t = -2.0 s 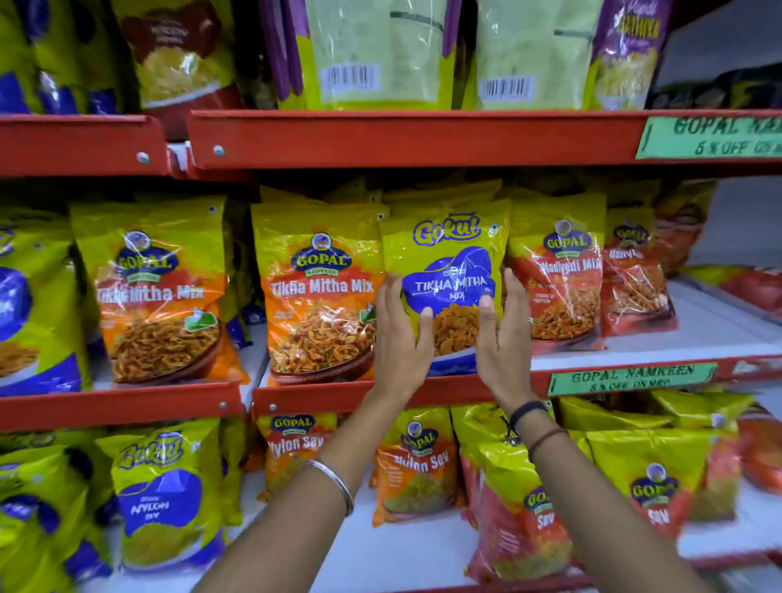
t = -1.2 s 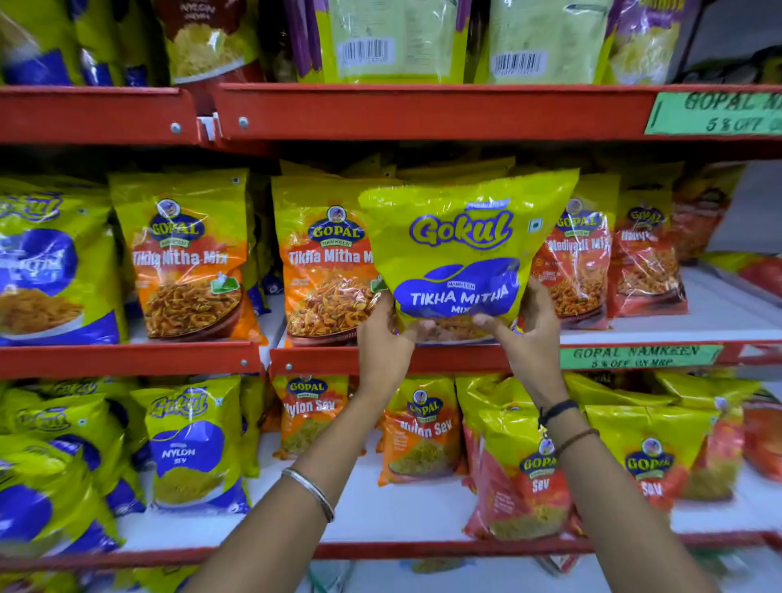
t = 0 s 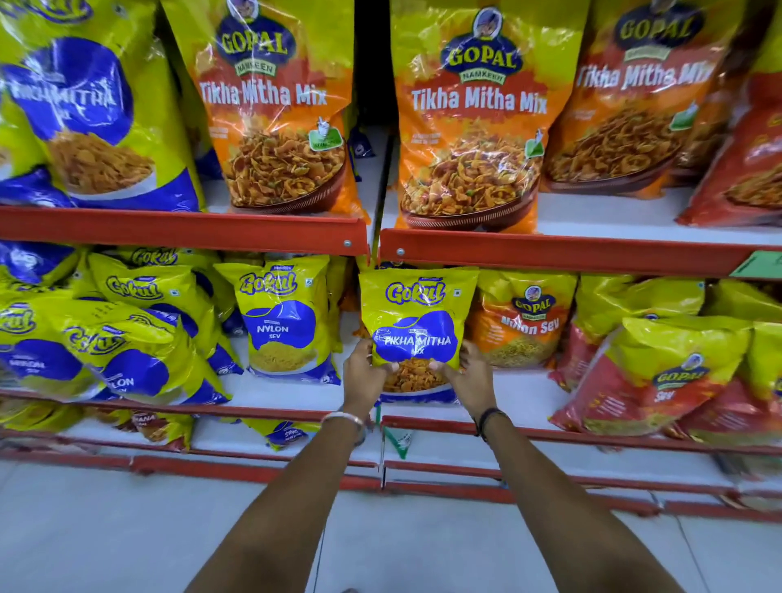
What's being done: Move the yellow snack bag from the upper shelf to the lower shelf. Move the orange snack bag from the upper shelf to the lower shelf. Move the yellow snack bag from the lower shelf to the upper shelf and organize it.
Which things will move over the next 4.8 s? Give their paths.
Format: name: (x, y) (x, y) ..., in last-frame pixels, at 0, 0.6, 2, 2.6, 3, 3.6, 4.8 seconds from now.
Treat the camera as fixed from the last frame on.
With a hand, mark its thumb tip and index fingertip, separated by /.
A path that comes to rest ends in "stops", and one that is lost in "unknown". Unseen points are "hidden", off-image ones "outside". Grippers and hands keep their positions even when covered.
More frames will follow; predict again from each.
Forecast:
orange Gopal Tikha Mitha Mix bag: (271, 98) (271, 98) (350, 268) (463, 221) (733, 68) (649, 112) (652, 120)
left hand: (400, 369)/(384, 346) (264, 237)/(260, 225) (321, 338)/(302, 307) (420, 310)/(390, 274) (642, 199)/(614, 143) (618, 183)/(578, 142) (389, 382)/(383, 363)
right hand: (430, 365)/(445, 344) (398, 243)/(401, 220) (384, 336)/(393, 315) (487, 313)/(506, 275) (728, 196)/outside (688, 183)/(720, 159) (429, 382)/(441, 357)

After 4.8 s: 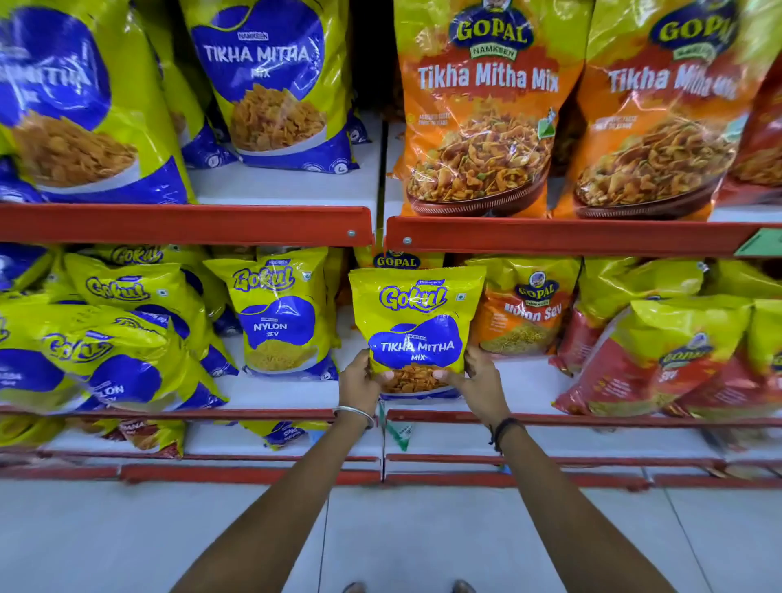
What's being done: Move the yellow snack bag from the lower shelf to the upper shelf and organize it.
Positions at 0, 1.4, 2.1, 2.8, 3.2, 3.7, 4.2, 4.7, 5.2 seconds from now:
yellow and blue Gokul Tikha Mitha Mix bag: (415, 333) (284, 77) (265, 89) stops
orange Gopal Tikha Mitha Mix bag: (666, 92) (666, 92) (666, 92) (666, 92) (666, 92) (666, 92) (666, 92) (648, 102) (655, 99)
left hand: (395, 377)/(387, 357) (238, 178)/(193, 140) (167, 7)/(175, 14) (154, 1)/outside (240, 83)/(226, 25) (465, 70)/outside (497, 98)/(490, 38) (618, 9)/(587, 30) outside/(591, 3)
right hand: (435, 374)/(446, 348) (337, 188)/(372, 128) (308, 33)/(335, 42) outside (275, 71)/(284, 10) (492, 52)/outside (512, 87)/(519, 34) outside/(766, 65) outside

